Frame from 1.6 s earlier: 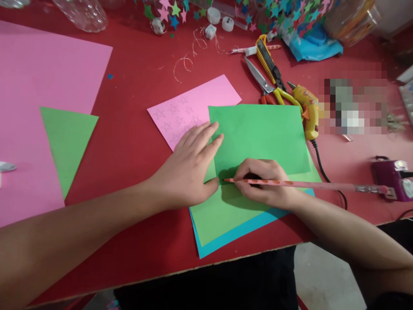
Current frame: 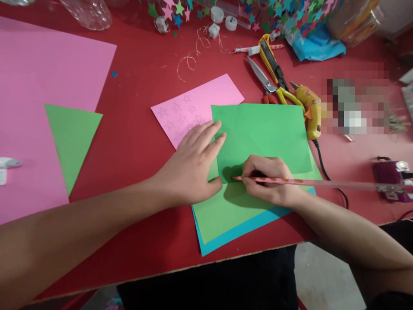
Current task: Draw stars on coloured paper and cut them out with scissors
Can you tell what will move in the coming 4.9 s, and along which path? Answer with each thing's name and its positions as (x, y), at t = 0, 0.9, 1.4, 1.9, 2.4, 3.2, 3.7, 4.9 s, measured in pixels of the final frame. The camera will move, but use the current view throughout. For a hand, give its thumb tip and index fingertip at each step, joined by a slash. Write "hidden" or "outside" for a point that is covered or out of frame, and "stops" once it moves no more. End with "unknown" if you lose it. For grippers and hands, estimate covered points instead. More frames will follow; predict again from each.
pink patterned pencil: (316, 183) (307, 188) (303, 190) (317, 186) (317, 187) (308, 198) (286, 179) (264, 175)
dark green paper sheet: (261, 140) (261, 140) (261, 140) (261, 140) (261, 140) (261, 140) (261, 140) (266, 167)
left hand: (219, 176)/(225, 137) (217, 174)/(226, 137) (217, 174)/(224, 136) (217, 174)/(224, 136) (218, 174)/(225, 137) (218, 175)/(227, 137) (218, 174)/(229, 137) (216, 153)/(221, 138)
right hand: (248, 179)/(252, 185) (239, 178)/(242, 185) (237, 178)/(239, 183) (246, 174)/(249, 180) (248, 175)/(251, 181) (239, 185)/(240, 191) (252, 148)/(241, 141) (243, 158)/(239, 140)

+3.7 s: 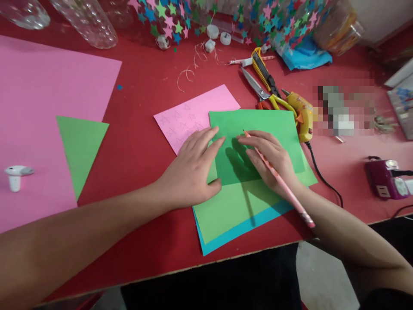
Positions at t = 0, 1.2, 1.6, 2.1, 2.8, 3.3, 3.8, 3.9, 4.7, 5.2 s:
pink patterned pencil: (279, 179) (260, 176) (314, 176) (289, 173) (306, 153) (302, 168) (296, 158) (297, 158) (298, 160) (303, 161)
dark green paper sheet: (256, 145) (261, 169) (273, 183) (270, 180) (262, 183) stops
left hand: (217, 176)/(226, 141) (214, 157)/(219, 143) (222, 168)/(233, 156) (223, 169)/(228, 153) (221, 164)/(226, 150) (221, 165)/(226, 153) (219, 165)/(224, 159) (219, 165)/(224, 159) (219, 164)/(224, 155) (219, 164)/(223, 155)
right hand: (247, 151)/(237, 145) (240, 161)/(235, 144) (260, 142)/(247, 147) (248, 149)/(244, 144) (249, 159)/(249, 158) (246, 161)/(247, 161) (242, 161)/(247, 165) (242, 161)/(247, 165) (241, 156)/(248, 160) (245, 158)/(251, 161)

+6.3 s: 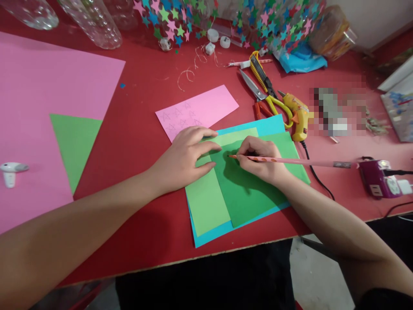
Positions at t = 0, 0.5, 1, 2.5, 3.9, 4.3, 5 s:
pink patterned pencil: (294, 161) (288, 163) (292, 164) (293, 170) (293, 163) (292, 163) (300, 163)
left hand: (215, 161)/(220, 151) (216, 161)/(220, 151) (216, 161)/(220, 151) (215, 160)/(222, 150) (217, 164)/(222, 143) stops

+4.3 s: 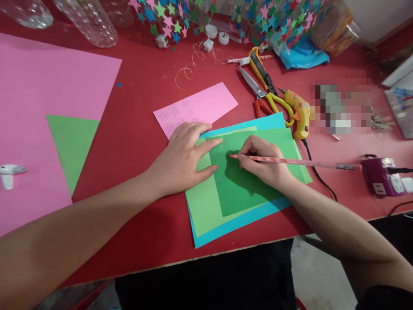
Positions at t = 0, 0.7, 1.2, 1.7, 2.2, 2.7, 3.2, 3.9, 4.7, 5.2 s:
pink patterned pencil: (294, 162) (302, 163) (302, 162) (294, 166) (291, 168) (299, 167) (302, 168) (296, 173) (296, 167) (298, 165)
right hand: (240, 157)/(245, 160) (243, 162)/(248, 164) (244, 162)/(250, 165) (239, 162)/(244, 166) (235, 163)/(241, 165) (242, 160)/(248, 163) (244, 160)/(249, 163) (239, 166)/(243, 171) stops

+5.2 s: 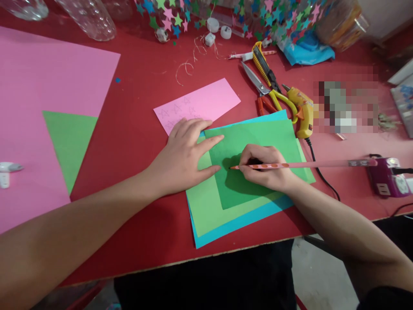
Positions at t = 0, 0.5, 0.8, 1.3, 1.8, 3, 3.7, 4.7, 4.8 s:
pink patterned pencil: (302, 164) (302, 166) (306, 165) (308, 163) (302, 165) (308, 171) (309, 175) (305, 157) (309, 155)
right hand: (242, 167)/(247, 171) (242, 161)/(247, 164) (243, 163)/(250, 166) (246, 166)/(252, 169) (241, 165)/(246, 169) (245, 163)/(251, 168) (244, 166)/(250, 171) (247, 147)/(255, 150) (246, 146)/(254, 149)

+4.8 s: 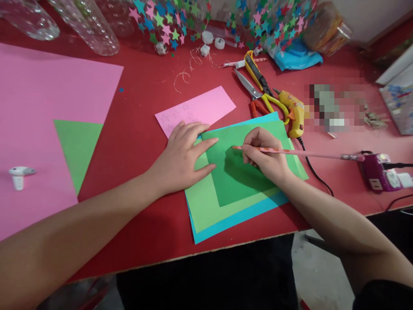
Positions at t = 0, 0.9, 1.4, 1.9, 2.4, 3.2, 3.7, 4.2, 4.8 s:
pink patterned pencil: (297, 152) (252, 151) (264, 156) (277, 156) (254, 176) (265, 147) (298, 138) (273, 167) (261, 177)
dark green paper sheet: (247, 160) (251, 166) (253, 167) (224, 105) (201, 91) stops
light green notched paper sheet: (208, 203) (208, 203) (208, 203) (208, 203) (208, 203) (252, 173) (235, 85) (240, 119) (245, 135)
left hand: (214, 165)/(219, 143) (219, 169)/(223, 133) (209, 147)/(212, 121) (186, 124)/(188, 117) (203, 144)/(211, 132) (210, 157)/(217, 135) (195, 134)/(189, 123) unknown
right hand: (240, 146)/(247, 149) (244, 143)/(244, 130) (258, 131)/(255, 138) (258, 141)/(268, 128) (235, 157)/(231, 150) (262, 133)/(261, 129) (279, 123)/(307, 104) (267, 143)/(259, 146) (241, 169)/(234, 160)

